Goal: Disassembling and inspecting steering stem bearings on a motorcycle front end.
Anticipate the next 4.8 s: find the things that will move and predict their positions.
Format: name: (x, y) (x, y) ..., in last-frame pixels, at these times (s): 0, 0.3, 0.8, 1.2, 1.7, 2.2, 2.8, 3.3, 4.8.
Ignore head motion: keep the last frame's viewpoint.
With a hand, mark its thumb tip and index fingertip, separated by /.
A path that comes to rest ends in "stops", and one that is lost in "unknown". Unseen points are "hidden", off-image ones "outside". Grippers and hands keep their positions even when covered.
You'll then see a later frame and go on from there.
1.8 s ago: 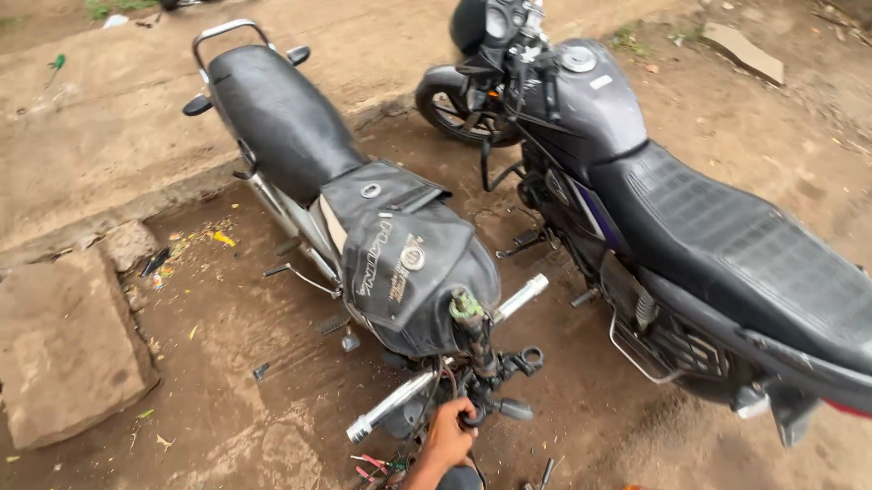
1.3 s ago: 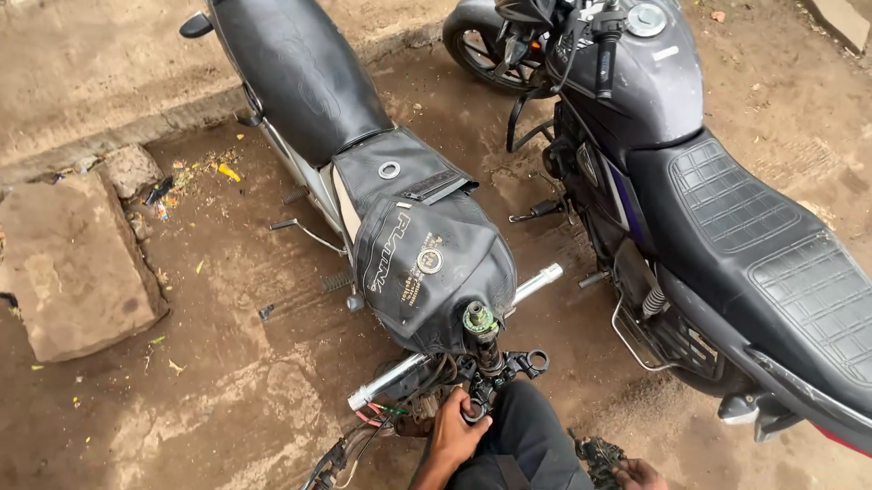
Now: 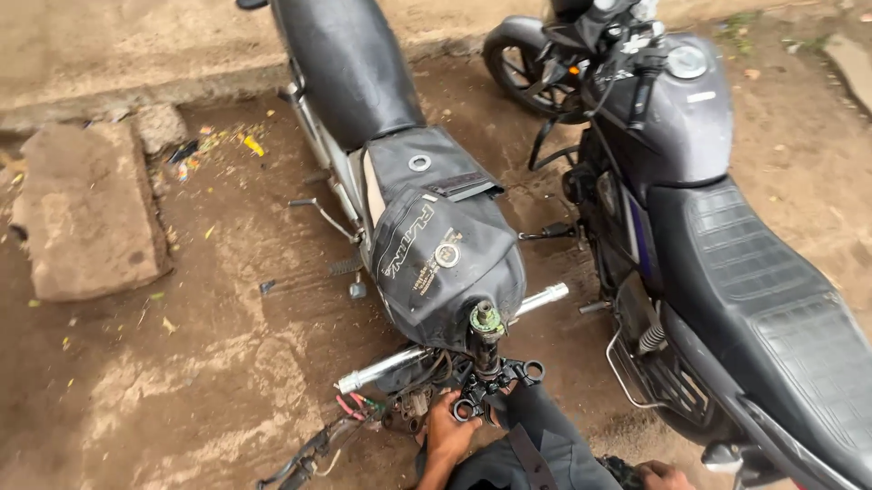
black steering stem with lower triple clamp: (496, 385) (494, 401) (486, 406) (485, 406) (470, 404) stops
dirty camouflage rag: (621, 474) (617, 425) (562, 385) (560, 384) (571, 325) (623, 286) (629, 253) (643, 262) (634, 246)
wide steel bearing race ring: hidden hidden hidden hidden hidden (686, 271) hidden hidden (610, 236)
left hand: (478, 424)/(459, 395) (474, 434)/(453, 408) (458, 427)/(448, 415) (458, 409)/(448, 406) (446, 364)/(452, 381) (596, 267)/(566, 257) (647, 252)/(629, 250) (639, 268)/(612, 259) (603, 230)/(590, 225)
right hand: (644, 471)/(640, 463) (614, 403)/(629, 416) (554, 368)/(553, 371) (548, 370)/(550, 377) (569, 308)/(560, 313) (691, 227)/(661, 227) (647, 227)/(617, 218) (663, 262)/(648, 251) (636, 252)/(632, 240)

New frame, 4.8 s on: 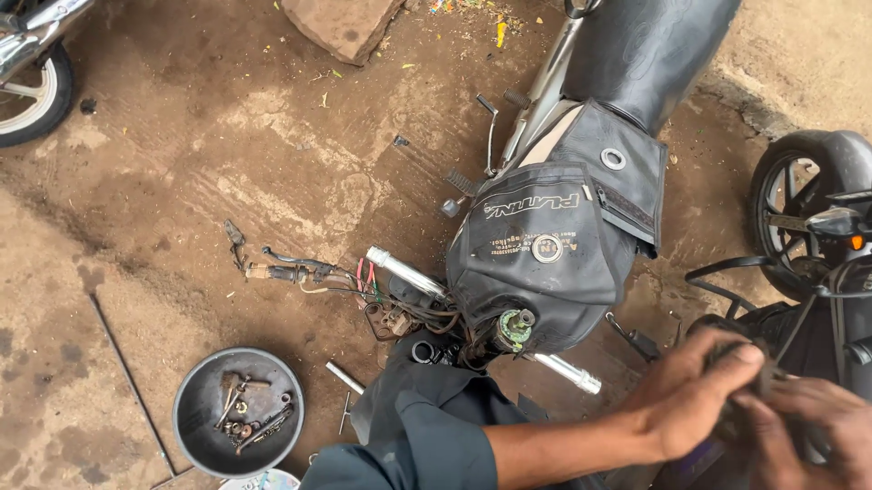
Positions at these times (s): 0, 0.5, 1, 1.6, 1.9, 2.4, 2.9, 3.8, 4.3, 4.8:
dirty camouflage rag: (743, 402) (747, 394) (791, 435) (748, 444) (738, 455) (767, 477) (704, 455) (712, 473) (716, 419) (711, 423)
wide steel bearing race ring: (747, 370) (707, 348) (721, 360) (697, 367) (693, 366) (684, 358) (694, 374) (697, 368) (707, 374) hidden
left hand: (751, 357)/(731, 339) (736, 366)/(732, 349) (732, 379)/(740, 360) (700, 347)/(687, 340) (719, 380)/(693, 348) (732, 384)/(704, 348) (715, 401)/(701, 373) (706, 380)/(712, 349) (704, 383)/(717, 357) (705, 386)/(715, 370)
right hand: (739, 408)/(748, 394) (724, 410)/(766, 362) (798, 424)/(817, 418) (718, 428)/(726, 397) (696, 451)/(706, 404) (797, 487)/(795, 471) (710, 443)/(712, 413) (730, 481)/(731, 433) (690, 431)/(758, 388) (691, 439)/(765, 389)

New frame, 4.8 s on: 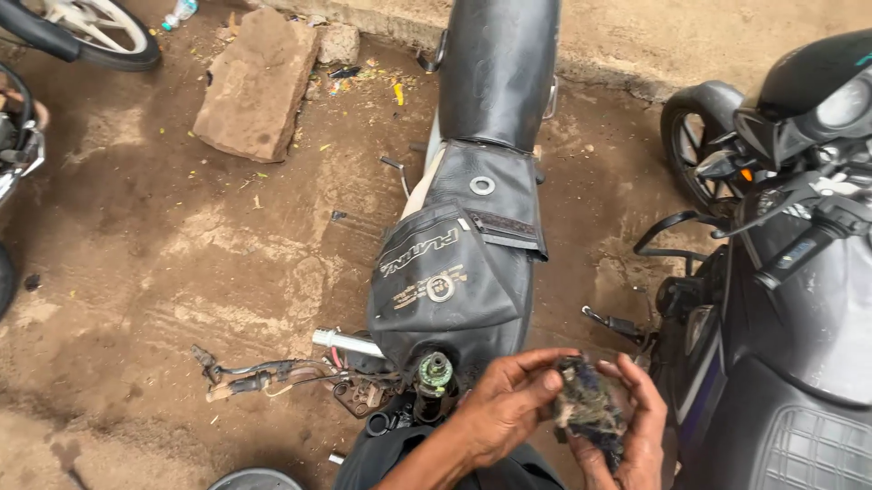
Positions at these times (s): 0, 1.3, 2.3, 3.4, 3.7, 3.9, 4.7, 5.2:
dirty camouflage rag: (591, 404) (588, 381) (582, 374) (588, 413) (671, 395) (615, 398) (573, 426) (662, 425)
wide steel bearing race ring: hidden (563, 376) (552, 363) (568, 373) (565, 369) (566, 371) (550, 396) (552, 396)
left hand: (554, 373)/(577, 355) (568, 393)/(571, 356) (556, 376)/(560, 344) (572, 404)/(574, 347) (557, 384)/(562, 337) (558, 389)/(563, 341) (521, 385)/(545, 373) (525, 389)/(569, 364)
right hand: (578, 424)/(628, 360) (581, 427)/(574, 363) (586, 414)/(567, 351) (591, 418)/(575, 391) (655, 394)/(660, 354) (582, 399)/(609, 357) (570, 445)/(549, 395) (664, 430)/(644, 401)

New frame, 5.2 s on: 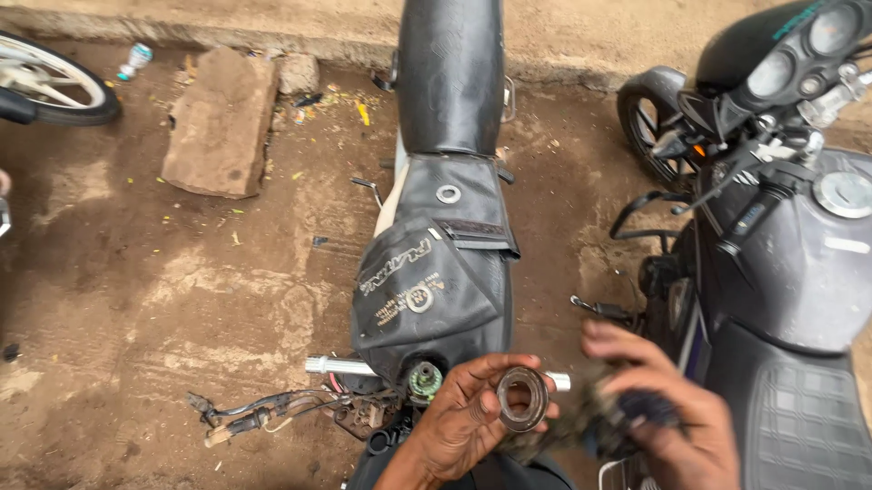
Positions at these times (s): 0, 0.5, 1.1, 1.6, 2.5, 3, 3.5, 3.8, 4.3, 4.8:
dirty camouflage rag: (627, 412) (539, 397) (570, 432) (617, 375) (574, 384) (485, 373) (481, 386) (476, 384) (472, 397) (474, 390)
wide steel bearing race ring: (520, 397) (507, 379) (535, 413) (382, 348) (441, 372) (441, 371) (449, 372) (446, 369) (446, 376) (450, 367)
left hand: (492, 394)/(536, 363) (490, 377)/(526, 355) (507, 409)/(546, 388) (393, 377)/(370, 319) (449, 392)/(426, 351) (418, 370)/(418, 348) (425, 369)/(425, 352) (422, 364)/(423, 353) stops
right hand: (630, 417)/(607, 390) (529, 436)/(515, 380) (583, 470)/(558, 448) (625, 382)/(609, 353) (583, 388)/(572, 366) (469, 363)/(469, 352) (447, 374)/(443, 351) (446, 374)/(441, 355) stops

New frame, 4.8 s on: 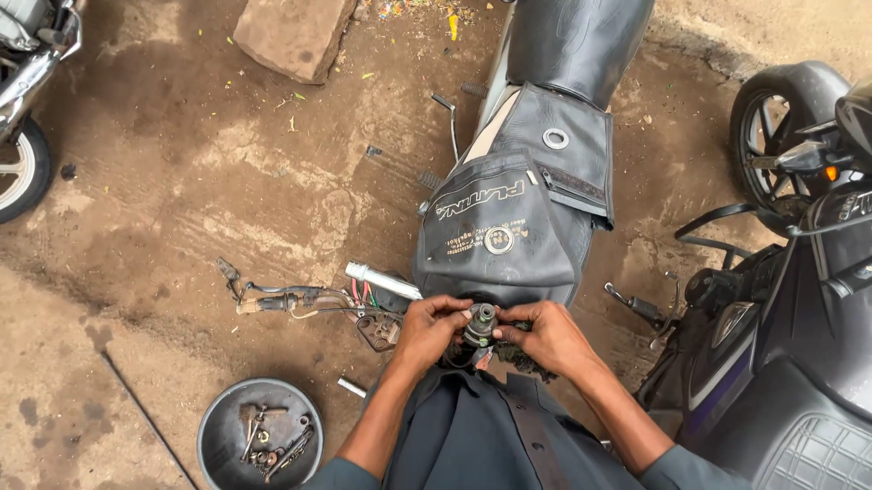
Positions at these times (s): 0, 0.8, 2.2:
black steering stem with lower triple clamp: (461, 362) (433, 369) (471, 294)
dirty camouflage rag: (525, 358) (533, 363) outside
wide steel bearing race ring: (481, 324) (501, 320) (458, 190)
left hand: (465, 318)/(470, 308) (444, 339)/(421, 350) (444, 239)/(426, 275)
right hand: (496, 337)/(496, 317) (503, 339)/(493, 304) outside

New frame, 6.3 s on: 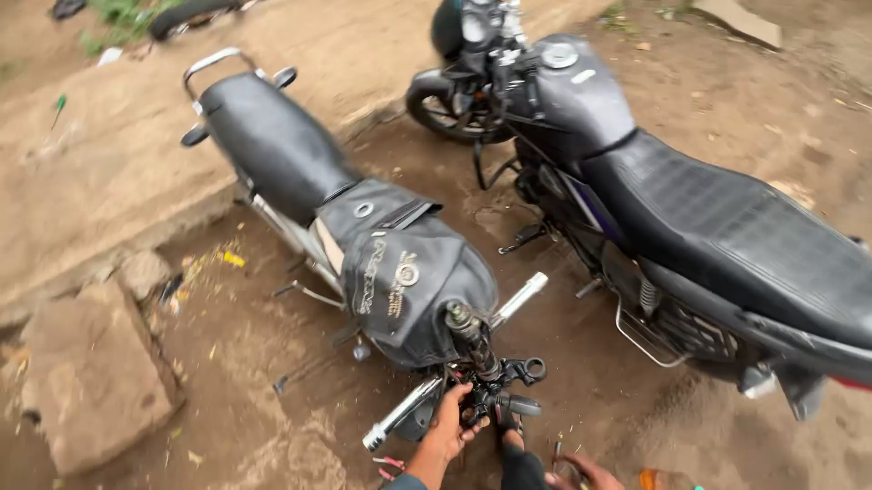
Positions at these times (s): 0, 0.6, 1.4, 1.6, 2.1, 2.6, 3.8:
black steering stem with lower triple clamp: (501, 385) (549, 434) (544, 423) (540, 418) stops
wide steel bearing race ring: (462, 320) (462, 320) (462, 320) (462, 320) (511, 347) (505, 342) (471, 306)
small bearing ring and stem nut: hidden hidden (559, 374) (555, 359) (529, 339) (505, 322) (494, 329)
left hand: (467, 383)/(478, 401) (502, 449)/(505, 459) (505, 417)/(523, 440) (503, 416)/(512, 422) (503, 416)/(514, 431) (509, 419)/(514, 431) (507, 413)/(514, 421)
right hand: outside/(550, 475) (507, 455)/(504, 439) (563, 378)/(536, 360) (558, 334)/(539, 345) (527, 338)/(479, 327) (523, 335)/(485, 336) (494, 343)/(471, 329)

